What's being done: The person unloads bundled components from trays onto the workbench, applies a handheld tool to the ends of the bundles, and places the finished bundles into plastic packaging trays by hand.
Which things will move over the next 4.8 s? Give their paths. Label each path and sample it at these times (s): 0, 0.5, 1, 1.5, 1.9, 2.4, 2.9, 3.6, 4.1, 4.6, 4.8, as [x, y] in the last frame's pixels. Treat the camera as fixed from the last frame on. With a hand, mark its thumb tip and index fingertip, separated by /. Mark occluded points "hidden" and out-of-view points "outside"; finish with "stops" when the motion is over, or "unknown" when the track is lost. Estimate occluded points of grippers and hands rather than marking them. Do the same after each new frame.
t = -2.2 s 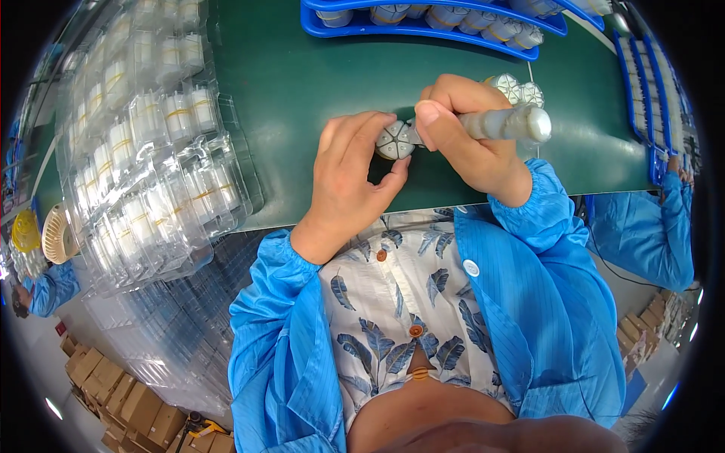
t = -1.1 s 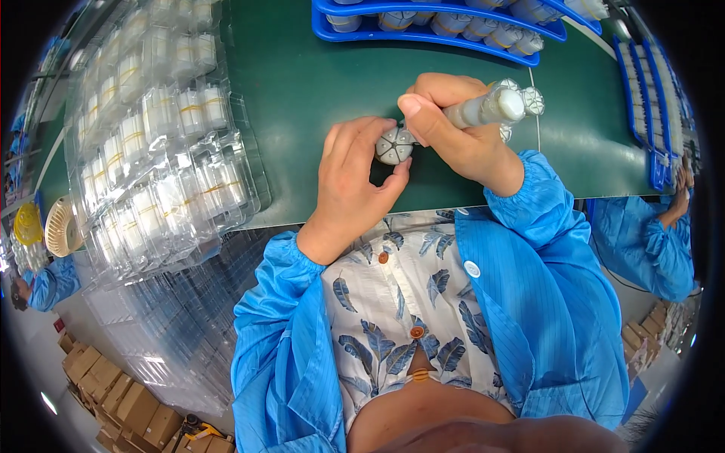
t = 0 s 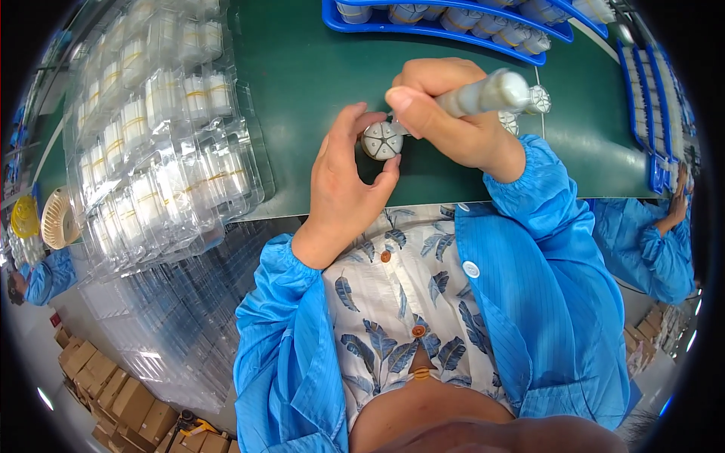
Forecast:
tape-wrapped hand tool with flat metal tip: [462, 102] [525, 124] [494, 178] [494, 197] [525, 239] [549, 161] [527, 148] [527, 128] [521, 120] [529, 112] [508, 113]
white component bundle with yellow band: [382, 140] [380, 149] [336, 179] [159, 207] stops
white component bundle with yellow band: [509, 123] [509, 123] [509, 123] [509, 123] [494, 127] [438, 144] [445, 139] [438, 134] [432, 133] stops
left hand: [393, 158]/[363, 105] [372, 158]/[364, 118] [335, 197]/[295, 146] [141, 223]/[122, 222] [480, 145]/[494, 107] [439, 167]/[437, 124] [441, 163]/[443, 119] [437, 157]/[435, 115] [434, 155]/[428, 114] [431, 152]/[419, 106] [430, 154]/[421, 103]
right hand: [390, 102]/[416, 117] [465, 109]/[470, 122] [442, 174]/[434, 157] [444, 189]/[444, 185] [483, 209]/[499, 211] [503, 132]/[508, 149] [475, 120]/[484, 139] [472, 108]/[486, 127] [457, 106]/[477, 121] [472, 95]/[489, 115] [451, 102]/[474, 118]

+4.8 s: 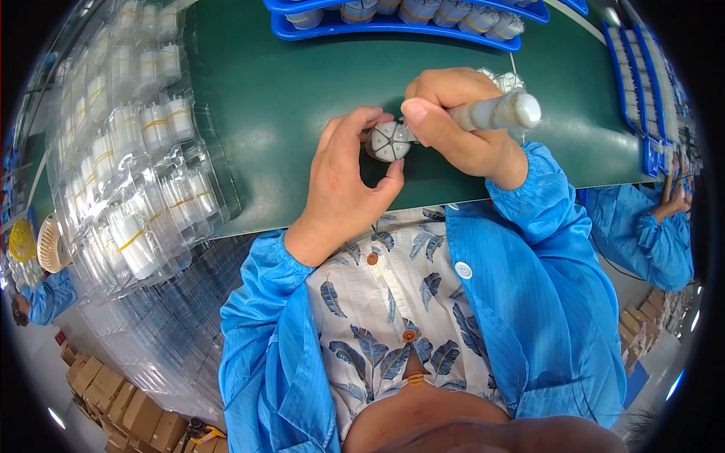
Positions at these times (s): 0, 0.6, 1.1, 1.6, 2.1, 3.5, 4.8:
tape-wrapped hand tool with flat metal tip: [472, 118] [464, 108] [508, 116] [422, 173] [434, 185] [494, 137] [507, 117]
white component bundle with yellow band: [390, 140] [379, 141] [366, 144] [111, 278] [101, 246] stops
white component bundle with yellow band: [472, 85] [472, 85] [472, 85] [472, 85] [472, 85] [410, 145] [394, 144]
left hand: [397, 163]/[381, 112] [385, 162]/[360, 106] [363, 154]/[352, 114] [136, 270]/[90, 273] [172, 244]/[156, 251] [414, 171]/[406, 122] [399, 166]/[392, 120]
right hand: [403, 112]/[435, 126] [389, 109]/[425, 123] [451, 108]/[454, 124] [399, 178]/[383, 155] [401, 183]/[413, 174] [449, 130]/[456, 127] [453, 93]/[467, 106]

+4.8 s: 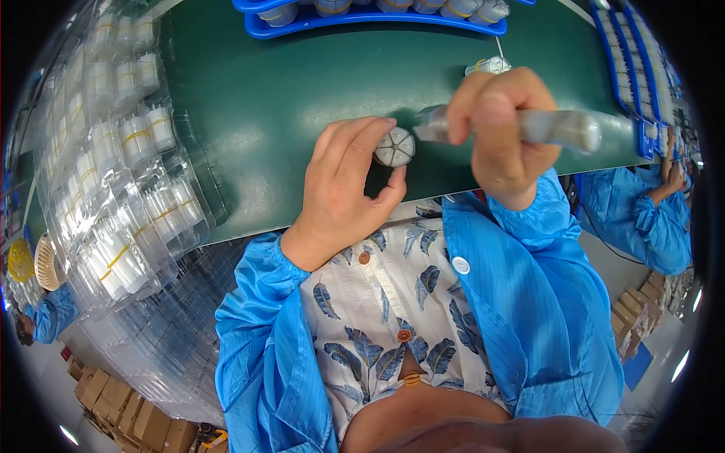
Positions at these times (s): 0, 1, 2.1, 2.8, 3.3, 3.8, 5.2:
tape-wrapped hand tool with flat metal tip: [510, 126] [493, 133] [456, 108] [448, 104] [426, 103] [415, 112] [507, 83]
white component bundle with yellow band: [394, 147] [385, 147] [382, 147] [383, 148] [342, 164] [88, 324] [71, 287]
white component bundle with yellow band: [489, 68] [489, 68] [489, 68] [489, 68] [489, 68] [489, 68] [380, 132]
left hand: [400, 168]/[391, 125] [389, 165]/[374, 126] [387, 170]/[366, 120] [382, 171]/[363, 122] [329, 165]/[329, 126] [95, 285]/[71, 308] [388, 149]/[373, 83]
right hand: [456, 103]/[469, 114] [434, 120]/[447, 132] [384, 102]/[403, 114] [374, 105]/[395, 112] [394, 94]/[408, 103] [391, 103]/[396, 94] [468, 93]/[470, 59]

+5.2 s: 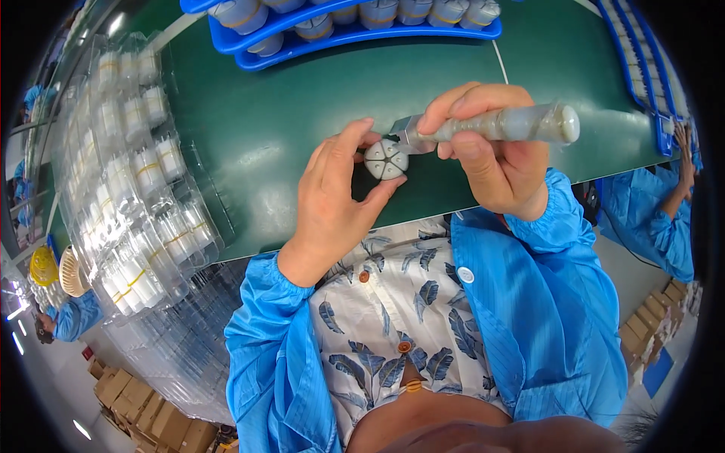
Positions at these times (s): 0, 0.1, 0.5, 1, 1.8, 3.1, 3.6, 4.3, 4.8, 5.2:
tape-wrapped hand tool with flat metal tip: [485, 127] [481, 117] [474, 112] [472, 102] [424, 112] [385, 123] [375, 126] [355, 121] [347, 128] [394, 99]
white component bundle with yellow band: [386, 160] [390, 155] [395, 149] [383, 148] [369, 160] [355, 168] [346, 171] [348, 170] [343, 170] [327, 173]
left hand: [393, 176]/[374, 122] [398, 174]/[370, 111] [402, 170]/[375, 107] [392, 165]/[363, 109] [380, 181]/[355, 126] [358, 189]/[316, 133] [352, 191]/[301, 138] [351, 189]/[302, 135] [345, 193]/[290, 137] [312, 185]/[297, 143]
right hand: [448, 139]/[452, 105] [441, 132]/[442, 93] [435, 128]/[434, 89] [435, 113]/[428, 83] [389, 135]/[384, 104] [359, 144]/[347, 116] [348, 148]/[336, 119] [334, 150]/[326, 122] [326, 156]/[315, 129] [387, 101]/[369, 80]

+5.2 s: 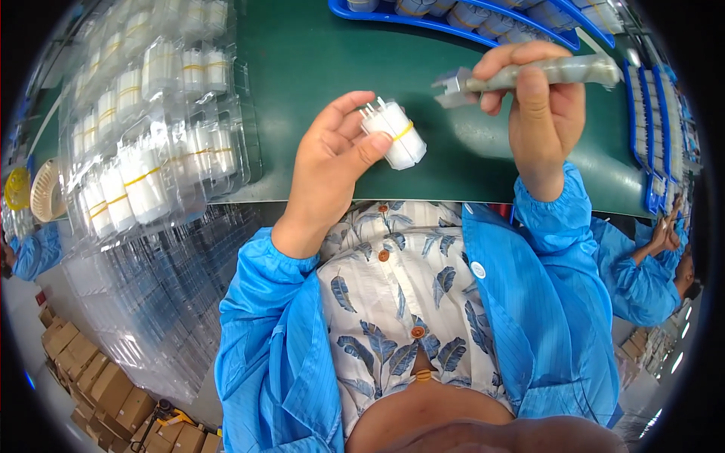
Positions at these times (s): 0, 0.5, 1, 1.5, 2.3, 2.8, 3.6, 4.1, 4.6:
tape-wrapped hand tool with flat metal tip: [524, 77] [444, 108] [456, 111] [477, 125] [629, 47] [622, 48] [610, 50] [612, 36] hidden
white component bundle with yellow band: [394, 134] [357, 143] [138, 221] [56, 250] stops
bunch of white banded bundles: hidden hidden hidden hidden outside outside outside outside [489, 79]
left hand: [390, 135]/[375, 94] [355, 121]/[357, 106] [163, 172]/[116, 162] [46, 215]/[51, 205] unknown
right hand: [522, 75]/[506, 55] [429, 109]/[431, 96] [446, 110]/[441, 102] [467, 123]/[465, 112] [613, 31]/[608, 18] unknown

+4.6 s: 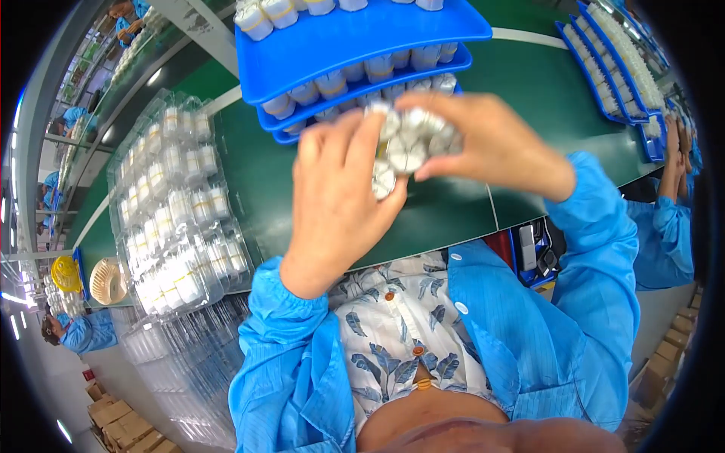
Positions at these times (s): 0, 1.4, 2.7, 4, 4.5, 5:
tape-wrapped hand tool with flat metal tip: hidden outside hidden hidden hidden [294, 127]
bunch of white banded bundles: [402, 142] [379, 185] stops
bunch of white banded bundles: hidden outside [449, 131] [438, 140] stops
bunch of white banded bundles: hidden hidden hidden outside [279, 164] [299, 180]
left hand: [386, 175]/[381, 114] [369, 5]/outside [437, 152]/[447, 99] outside [290, 186]/[247, 154] [287, 159]/[236, 130]
right hand: [423, 171]/[404, 107] outside [454, 152]/[453, 103] outside [312, 173]/[260, 129] [302, 144]/[283, 116]

